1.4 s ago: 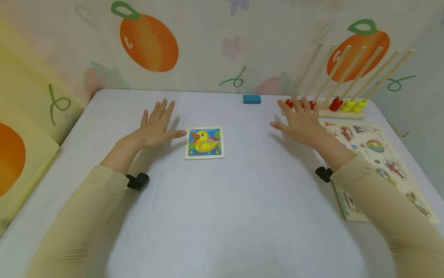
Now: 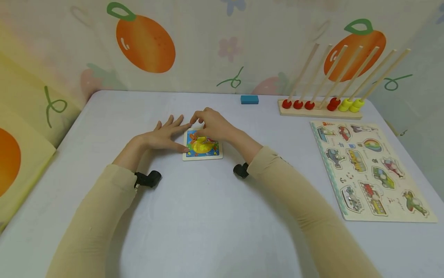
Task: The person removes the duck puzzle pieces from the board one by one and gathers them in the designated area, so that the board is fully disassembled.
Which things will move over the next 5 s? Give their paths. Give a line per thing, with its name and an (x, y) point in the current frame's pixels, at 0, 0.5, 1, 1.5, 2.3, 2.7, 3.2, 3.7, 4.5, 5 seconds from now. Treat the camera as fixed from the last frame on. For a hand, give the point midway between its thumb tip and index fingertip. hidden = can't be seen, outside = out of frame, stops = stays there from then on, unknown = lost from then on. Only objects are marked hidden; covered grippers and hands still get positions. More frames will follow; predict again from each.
blue puzzle piece with orange duck beak: (192, 135) (192, 135) (192, 135) (192, 135) (191, 134) (192, 133) (193, 132) (200, 124) (222, 116) (234, 116)
right hand: (189, 130) (186, 134) (185, 135) (185, 135) (185, 133) (186, 132) (188, 129) (194, 121) (218, 113) (230, 113)

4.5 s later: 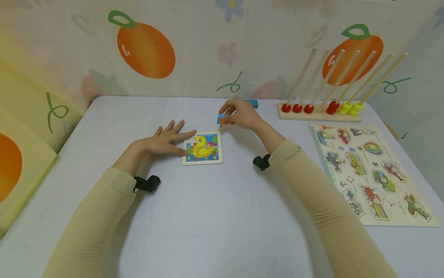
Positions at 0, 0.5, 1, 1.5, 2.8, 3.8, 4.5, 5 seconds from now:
blue puzzle piece with orange duck beak: (222, 120) (234, 120) (236, 124) (235, 127) (236, 128) hidden (235, 128) (235, 128)
right hand: (218, 117) (229, 117) (231, 119) (230, 124) (231, 121) (209, 126) (197, 135) (194, 140)

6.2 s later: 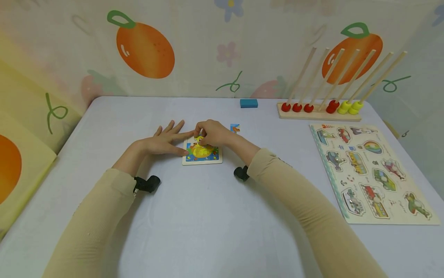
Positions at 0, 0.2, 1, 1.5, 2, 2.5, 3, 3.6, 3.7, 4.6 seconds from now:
puzzle piece with yellow duck head: (200, 140) (200, 140) (201, 139) (200, 137) (200, 136) (203, 131) (214, 123) (235, 121) (238, 121) (250, 124)
right hand: (193, 141) (193, 140) (193, 140) (196, 136) (195, 133) (198, 127) (209, 119) (230, 116) (234, 116) (247, 119)

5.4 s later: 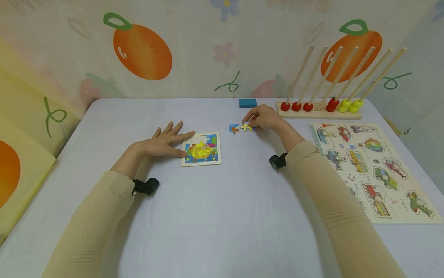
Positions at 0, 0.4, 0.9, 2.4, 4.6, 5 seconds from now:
right hand: (243, 123) (242, 123) (242, 123) (226, 125) (205, 143) (205, 144)

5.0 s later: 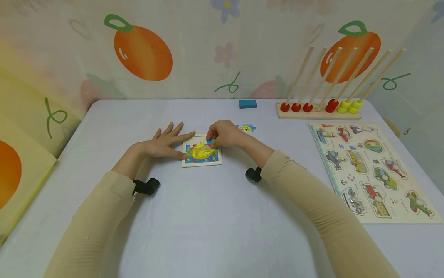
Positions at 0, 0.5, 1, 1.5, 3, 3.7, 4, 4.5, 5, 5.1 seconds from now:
blue puzzle piece with green and pink patches: (211, 142) (211, 142) (211, 141) (211, 139) (236, 123) (258, 122) (262, 122) (263, 125) stops
right hand: (206, 144) (205, 144) (204, 143) (204, 140) (230, 120) (252, 119) (255, 119) (258, 122) stops

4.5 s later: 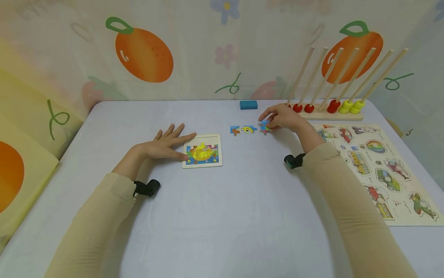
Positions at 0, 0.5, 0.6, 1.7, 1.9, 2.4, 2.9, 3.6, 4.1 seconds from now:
right hand: (259, 123) (258, 125) (258, 125) (257, 125) (257, 125) (258, 121) (251, 118) (227, 126) (205, 136)

